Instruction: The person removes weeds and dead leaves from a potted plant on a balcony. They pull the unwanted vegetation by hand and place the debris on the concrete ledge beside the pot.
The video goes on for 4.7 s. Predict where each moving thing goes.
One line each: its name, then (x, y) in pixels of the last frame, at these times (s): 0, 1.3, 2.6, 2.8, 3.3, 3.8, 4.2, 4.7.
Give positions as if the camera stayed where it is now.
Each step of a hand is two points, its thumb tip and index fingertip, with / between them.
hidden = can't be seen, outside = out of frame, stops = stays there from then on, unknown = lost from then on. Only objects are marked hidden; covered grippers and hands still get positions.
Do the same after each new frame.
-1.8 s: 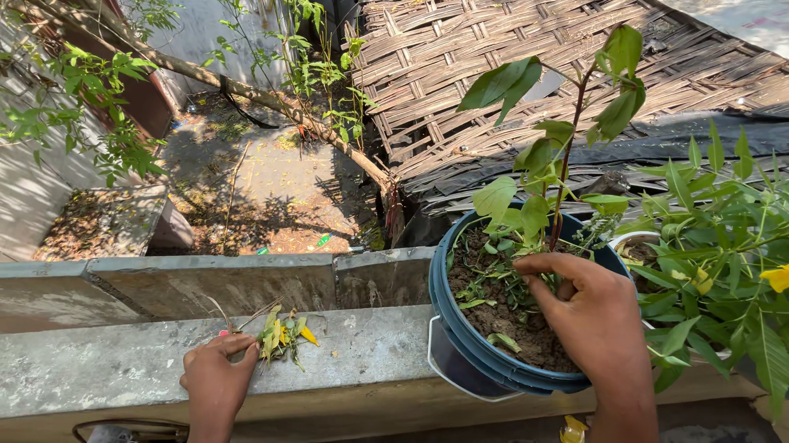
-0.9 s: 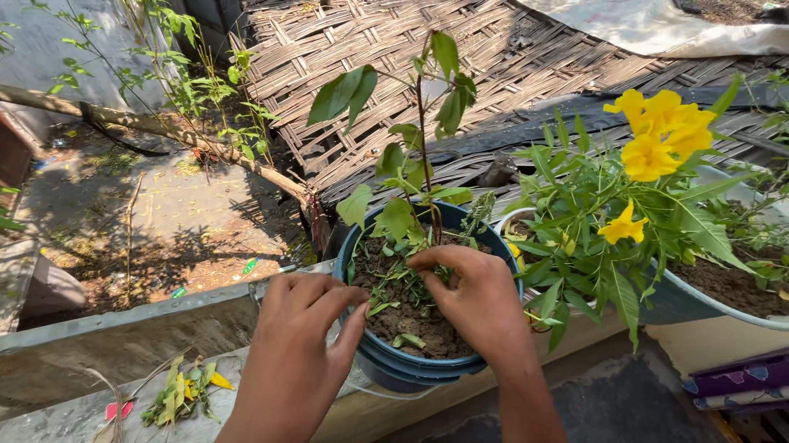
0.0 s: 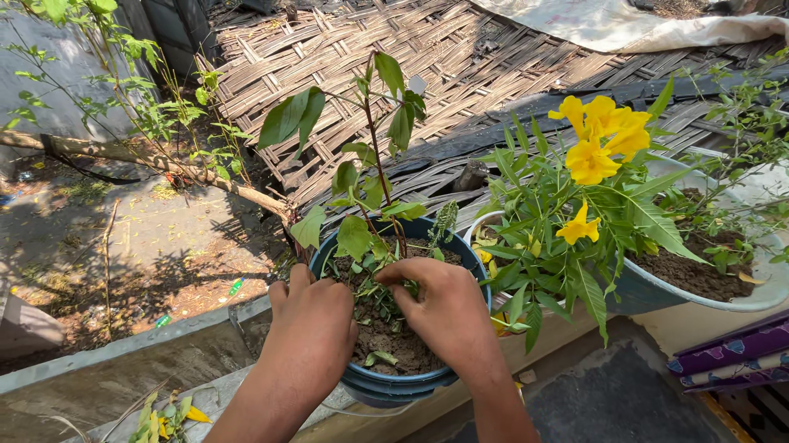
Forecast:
small green weed piece: hidden hidden hidden hidden (327, 289) (226, 318) (167, 394) (167, 407)
left hand: (346, 326)/(343, 311) (165, 396)/(163, 393) (346, 316)/(342, 299) (340, 323)/(334, 302) (328, 301)/(315, 284) (221, 333)/(207, 333) (167, 405)/(152, 403) (162, 421)/(151, 408)

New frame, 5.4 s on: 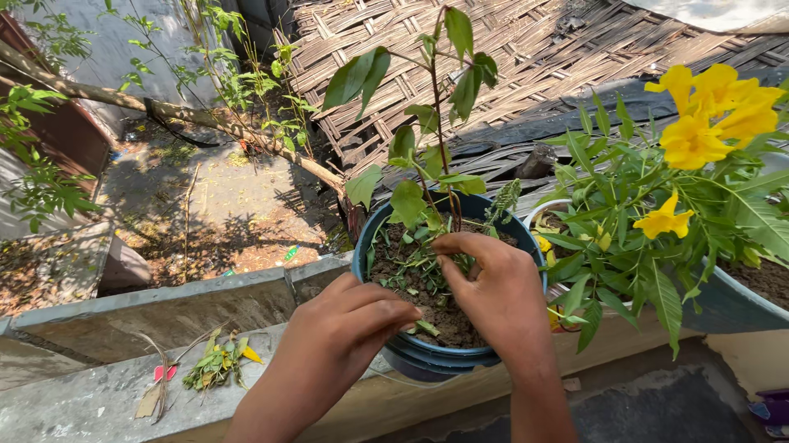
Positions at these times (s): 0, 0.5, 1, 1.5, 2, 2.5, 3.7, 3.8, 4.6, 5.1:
curled pale green leaf: (425, 327) (366, 323) (314, 320) (266, 316) (225, 350) hidden hidden hidden hidden hidden
tiny green weed piece: hidden hidden hidden hidden hidden hidden hidden hidden (244, 316) (234, 351)
left hand: (401, 333)/(409, 315) (415, 325)/(424, 325) (421, 310)/(421, 301) (259, 313)/(262, 306) (228, 350)/(225, 346) (212, 344)/(208, 339) (410, 287)/(407, 274) (410, 281)/(409, 270) (240, 315)/(229, 314) (233, 353)/(223, 353)

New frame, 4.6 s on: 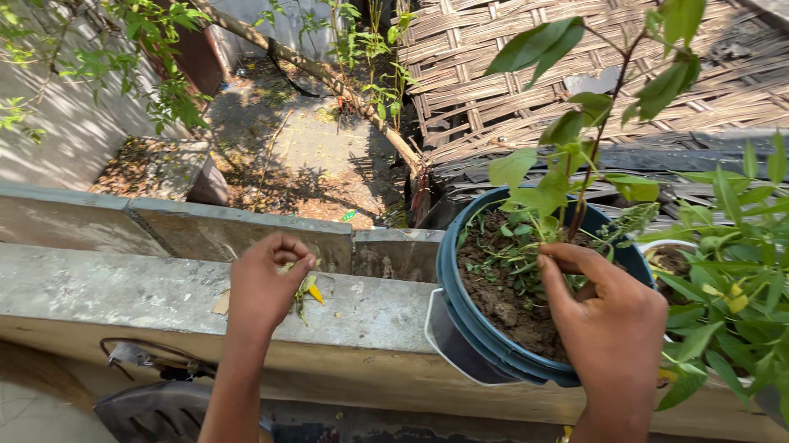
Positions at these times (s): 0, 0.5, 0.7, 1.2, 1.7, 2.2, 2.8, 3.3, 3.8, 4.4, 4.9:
tiny green weed piece: (316, 262) (295, 292) (288, 293) hidden hidden hidden hidden hidden hidden hidden hidden
left hand: (313, 260)/(304, 256) (293, 293)/(285, 291) (286, 290)/(280, 287) (283, 288)/(291, 271) (497, 319)/(503, 270) (520, 295)/(533, 259) (453, 266)/(440, 241) (294, 290)/(279, 278) (301, 280)/(294, 271) (535, 318)/(521, 315) (532, 324)/(532, 305)
right hand: (545, 263)/(552, 242) (554, 256)/(560, 238) (570, 241)/(569, 234) (562, 246)/(562, 235) (550, 264)/(549, 242) (558, 263)/(561, 244) (555, 264)/(558, 244) (553, 258)/(558, 239) (549, 264)/(558, 241) (555, 265)/(557, 237) (562, 267)/(564, 238)

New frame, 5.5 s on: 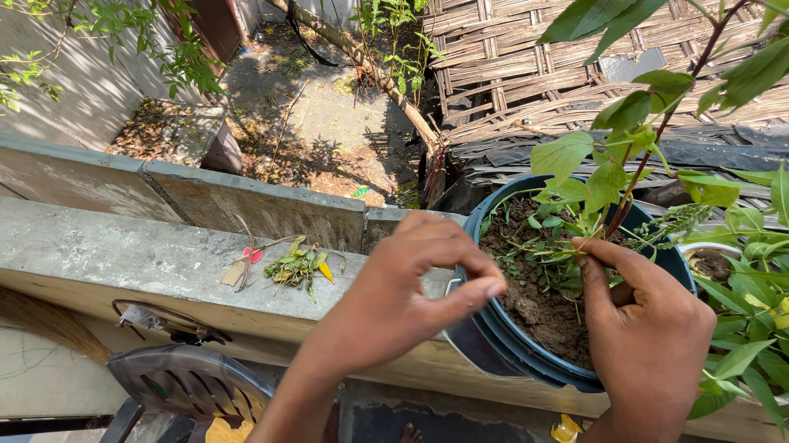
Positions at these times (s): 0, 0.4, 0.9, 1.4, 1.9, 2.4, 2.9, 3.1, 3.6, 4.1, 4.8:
thin green weed stem: hidden hidden hidden hidden hidden hidden hidden hidden (532, 252) (509, 248) (518, 256)
left hand: (493, 293)/(486, 284) (340, 251)/(337, 247) (296, 261)/(292, 256) (291, 251)/(287, 244) (434, 256)/(440, 241) (511, 258)/(523, 245) (500, 250)/(497, 238) (508, 251)/(499, 246) (515, 251)/(501, 244) (494, 248)/(491, 239) (508, 262)/(503, 252)
right hand: (584, 263)/(591, 238) (582, 267)/(590, 240) (586, 261)/(597, 236) (595, 263)/(607, 240) (593, 266)/(586, 243) (599, 274)/(588, 245) (619, 270)/(605, 246) (622, 268)/(609, 249) (621, 270)/(608, 255) (635, 273)/(617, 257) (629, 276)/(611, 260)

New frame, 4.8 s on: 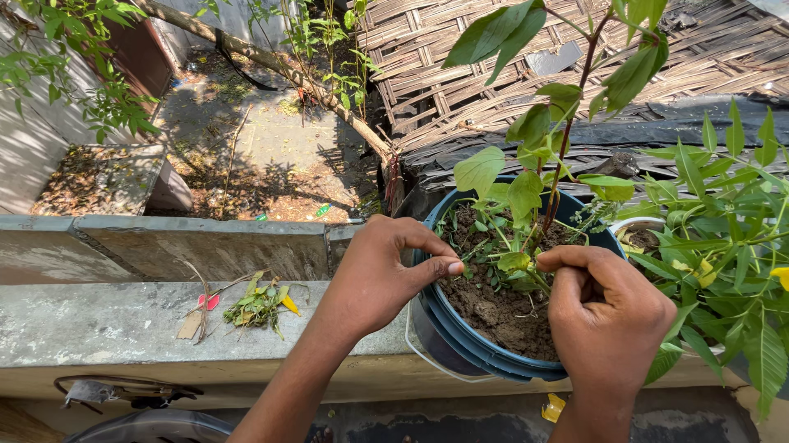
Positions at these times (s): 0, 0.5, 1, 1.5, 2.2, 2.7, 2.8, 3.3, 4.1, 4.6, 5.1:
thin green weed stem: (470, 261) (461, 259) (315, 267) (265, 299) hidden hidden hidden hidden hidden hidden hidden
left hand: (461, 269)/(456, 259) (447, 263)/(450, 250) (294, 277)/(293, 264) (259, 309)/(253, 300) (400, 291)/(401, 267) (453, 248)/(452, 248) (444, 259)/(458, 247) (455, 267)/(472, 246) (430, 270)/(451, 247) (440, 259)/(452, 247) (450, 265)/(454, 260)
right hand: (571, 263)/(553, 251) (574, 264)/(553, 254) (574, 264)/(556, 252) (557, 265)/(550, 247) (522, 263)/(536, 247) (523, 258)/(530, 241) (524, 254)/(531, 238) (527, 255)/(532, 240) (531, 254)/(536, 241) stops

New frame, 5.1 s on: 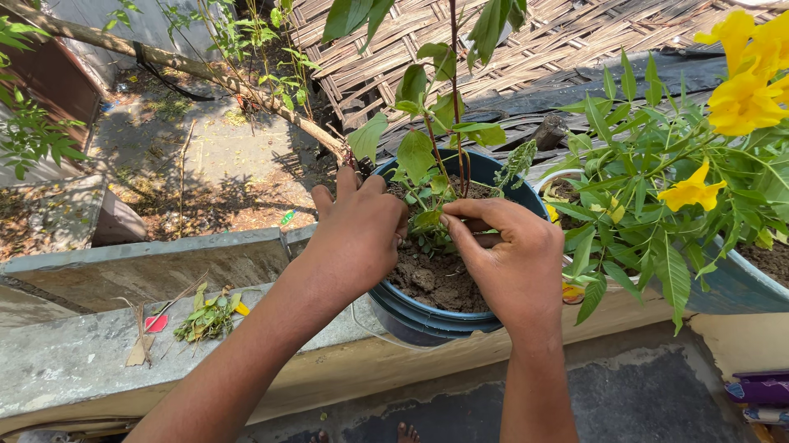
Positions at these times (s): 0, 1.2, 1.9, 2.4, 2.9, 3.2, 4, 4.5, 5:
small leafy weed sprig: hidden (391, 228) (294, 249) (213, 285) (205, 309) (220, 308) hidden hidden hidden
left hand: (386, 242)/(390, 237) (377, 227)/(373, 221) (282, 242)/(279, 238) (201, 283)/(201, 282) (194, 313)/(195, 308) (212, 314)/(208, 310) (251, 289)/(258, 269) (388, 252)/(382, 235) (369, 248)/(368, 227)
right hand: (450, 221)/(452, 205) (450, 222)/(451, 206) (456, 220)/(458, 204) (462, 219)/(464, 202) (466, 215)/(465, 199) (466, 218)/(465, 203) (455, 226)/(457, 211) (458, 219)/(459, 204) (459, 219)/(459, 205)

